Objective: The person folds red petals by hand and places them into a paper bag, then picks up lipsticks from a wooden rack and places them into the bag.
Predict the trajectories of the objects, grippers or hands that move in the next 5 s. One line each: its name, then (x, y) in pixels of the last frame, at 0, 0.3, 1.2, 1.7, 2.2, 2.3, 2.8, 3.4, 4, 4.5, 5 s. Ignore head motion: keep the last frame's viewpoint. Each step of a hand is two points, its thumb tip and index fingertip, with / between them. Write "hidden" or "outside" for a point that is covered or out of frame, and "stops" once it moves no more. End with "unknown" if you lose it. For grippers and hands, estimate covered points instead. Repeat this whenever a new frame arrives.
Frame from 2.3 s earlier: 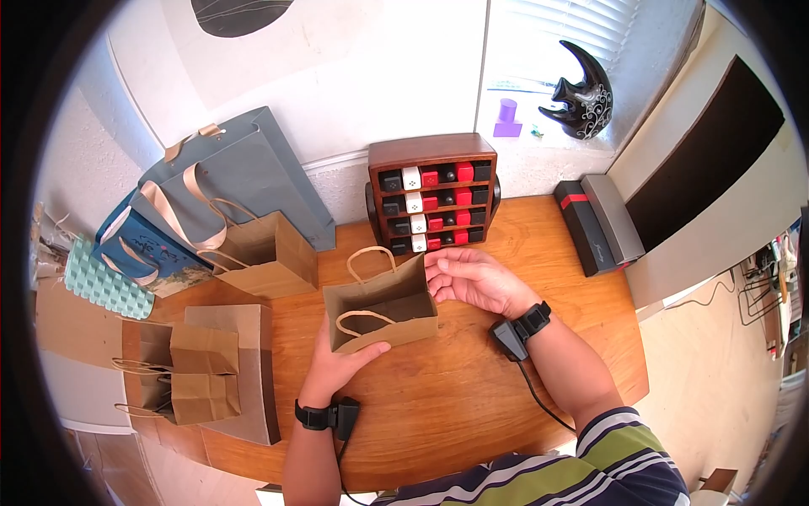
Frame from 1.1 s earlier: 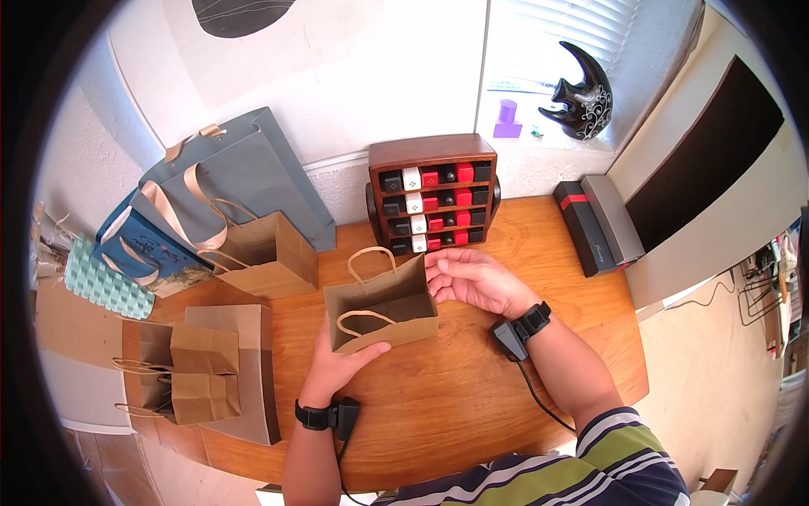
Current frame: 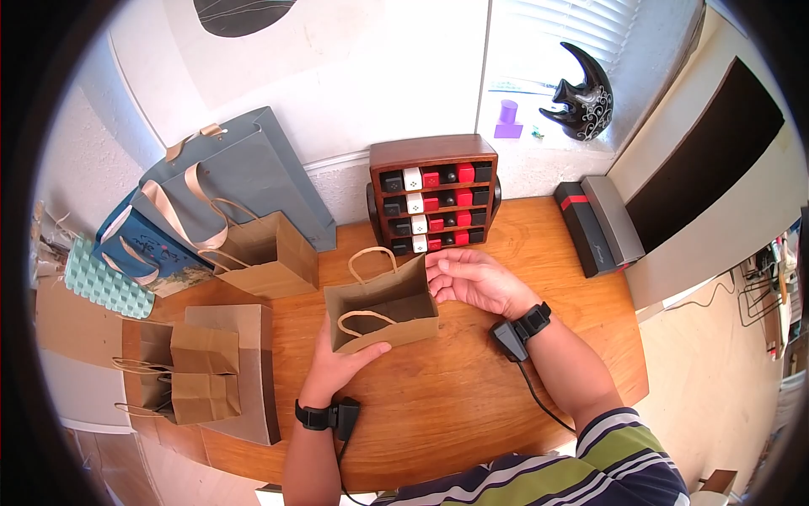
bunch of black, white and red square lipsticks: (412, 178) (412, 178) (412, 178) (412, 178) (412, 178) (412, 178) (410, 181) (420, 178) (425, 182) (451, 190) (469, 246)
right hand: (444, 261)/(425, 262) (444, 261)/(426, 262) (444, 262)/(424, 262) (448, 236)/(450, 222) (396, 210)/(404, 169) (388, 209)/(399, 169) (375, 202)/(404, 181) (398, 195)/(413, 176) (414, 207)/(431, 186) (441, 222)/(471, 189) (492, 251)/(487, 226)

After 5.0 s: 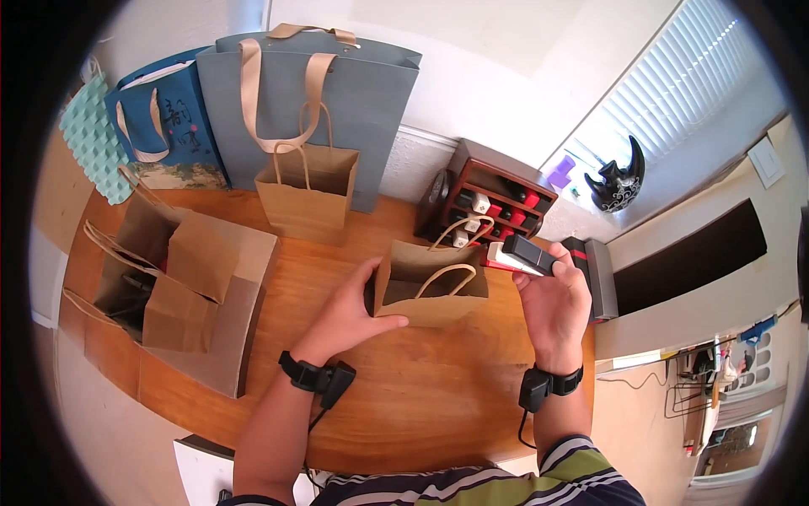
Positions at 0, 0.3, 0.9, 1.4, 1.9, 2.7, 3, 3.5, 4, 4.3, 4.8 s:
small brown paper bag: (430, 283) (430, 284) (437, 305) (448, 306) (445, 300) (404, 310) (416, 282) (421, 292) (424, 303) (424, 306) (422, 323)
bunch of black, white and red square lipsticks: (520, 257) (507, 272) (489, 303) (481, 324) (474, 326) (411, 306) (416, 308) (424, 312) (431, 315) stops
left hand: (405, 321)/(389, 260) (404, 320)/(387, 260) (410, 325)/(409, 262) (413, 329)/(422, 253) (407, 326)/(424, 251) (370, 333)/(370, 258) (377, 332)/(367, 251) (373, 337)/(369, 258) (381, 346)/(380, 277) stops
right hand: (559, 265)/(556, 246) (537, 281)/(550, 249) (501, 328)/(523, 288) (503, 352)/(518, 332) (493, 353)/(512, 338) (489, 352)/(507, 331) (486, 343)/(501, 325) (559, 259)/(567, 257) (524, 211)/(568, 199) (512, 193)/(568, 181) (514, 190)/(566, 175)

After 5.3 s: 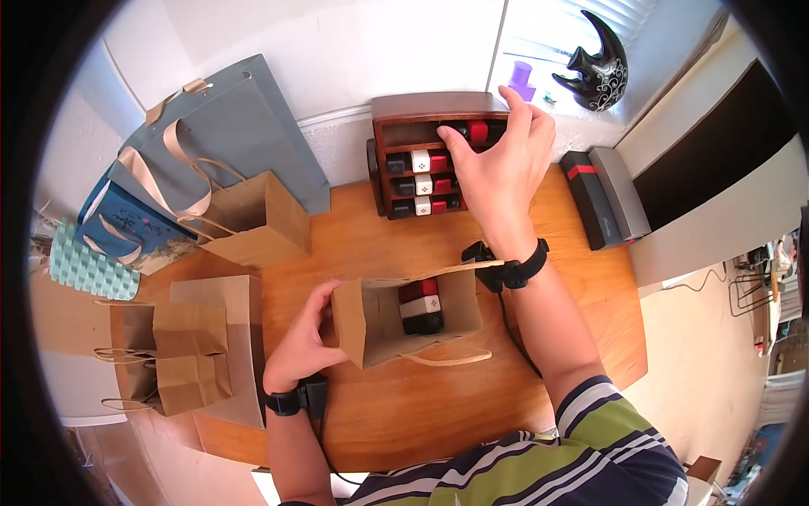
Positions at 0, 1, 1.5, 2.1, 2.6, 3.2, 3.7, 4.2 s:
bunch of two black lipsticks and one red: (478, 130) (478, 130) (478, 130) (478, 130) (478, 130) (478, 130) (478, 130) (461, 130)

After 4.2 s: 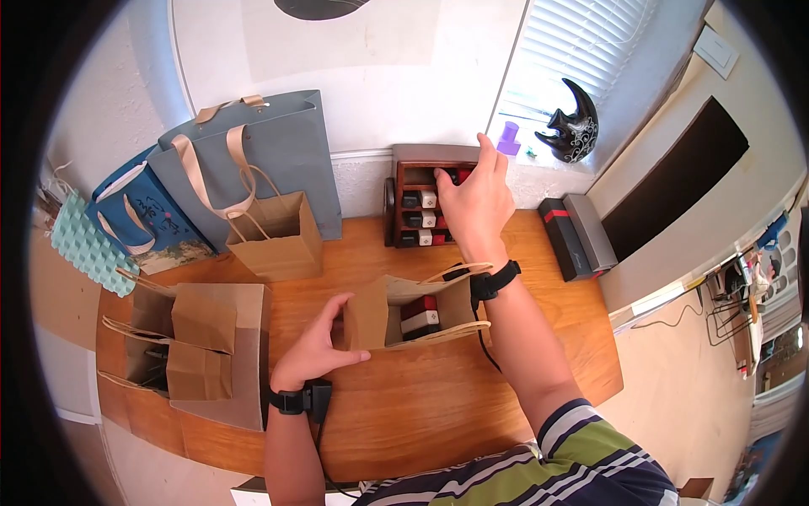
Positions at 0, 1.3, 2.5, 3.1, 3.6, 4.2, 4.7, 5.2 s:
small brown paper bag: (410, 314) (410, 312) (408, 313) (407, 312) (407, 312) (409, 313) (413, 332) (404, 323)
bunch of two black lipsticks and one red: (463, 176) (468, 183) (469, 184) (482, 194) (516, 291) (466, 317) (460, 331) (454, 327)
left hand: (366, 357)/(354, 296) (367, 357)/(355, 296) (369, 355)/(355, 296) (369, 355)/(357, 296) (368, 355)/(357, 294) (368, 355)/(358, 292) (380, 354)/(370, 288) (376, 357)/(361, 283)
right hand: (446, 176)/(485, 139) (452, 188)/(464, 175) (464, 195)/(474, 180) (479, 213)/(491, 195) (523, 318)/(533, 293) (474, 351)/(478, 330) (476, 359)/(475, 338) (468, 354)/(465, 334)

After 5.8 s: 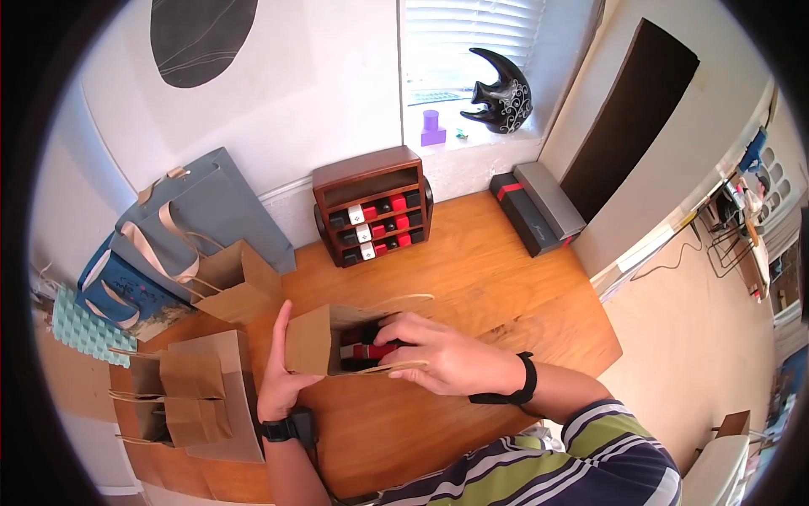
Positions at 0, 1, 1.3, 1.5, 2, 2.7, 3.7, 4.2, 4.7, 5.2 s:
small brown paper bag: (339, 340) (345, 344) (345, 344) (344, 345) (343, 345) (342, 344) (342, 342) (340, 357) (339, 361) (336, 352)
bunch of two black lipsticks and one red: (368, 349) (394, 354) (393, 354) (393, 355) (392, 355) (390, 356) (386, 352) (384, 356) (386, 357) (397, 341)
left hand: (325, 378)/(289, 301) (327, 374)/(309, 316) (327, 374)/(309, 318) (327, 374)/(310, 319) (326, 374)/(310, 320) (327, 373)/(311, 320) (323, 369)/(308, 322) (304, 354)/(299, 324) (317, 354)/(304, 314) (307, 368)/(297, 333)
right hand: (395, 379)/(392, 363) (396, 396)/(391, 374) (400, 396)/(388, 374) (402, 395)/(387, 375) (400, 397)/(384, 376) (397, 398)/(382, 378) (398, 399)/(378, 368) (425, 405)/(417, 378) (425, 390)/(420, 372) (426, 364)/(415, 352)

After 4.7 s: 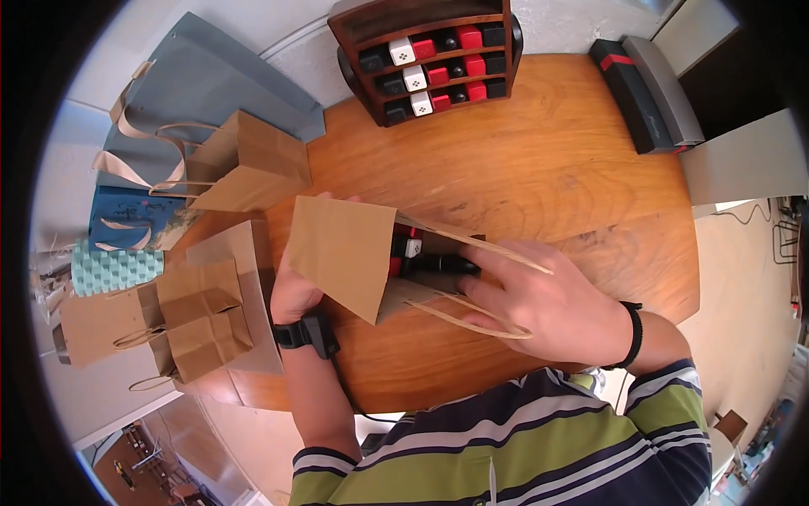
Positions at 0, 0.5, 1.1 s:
small brown paper bag: (373, 258) (373, 241) (365, 232)
bunch of two black lipsticks and one red: (437, 264) (456, 248) (416, 249)
left hand: (340, 252)/(329, 194) (333, 265)/(323, 217) (339, 272)/(326, 213)
right hand: (486, 320)/(483, 295) (495, 287)/(481, 270) (445, 285)/(431, 260)

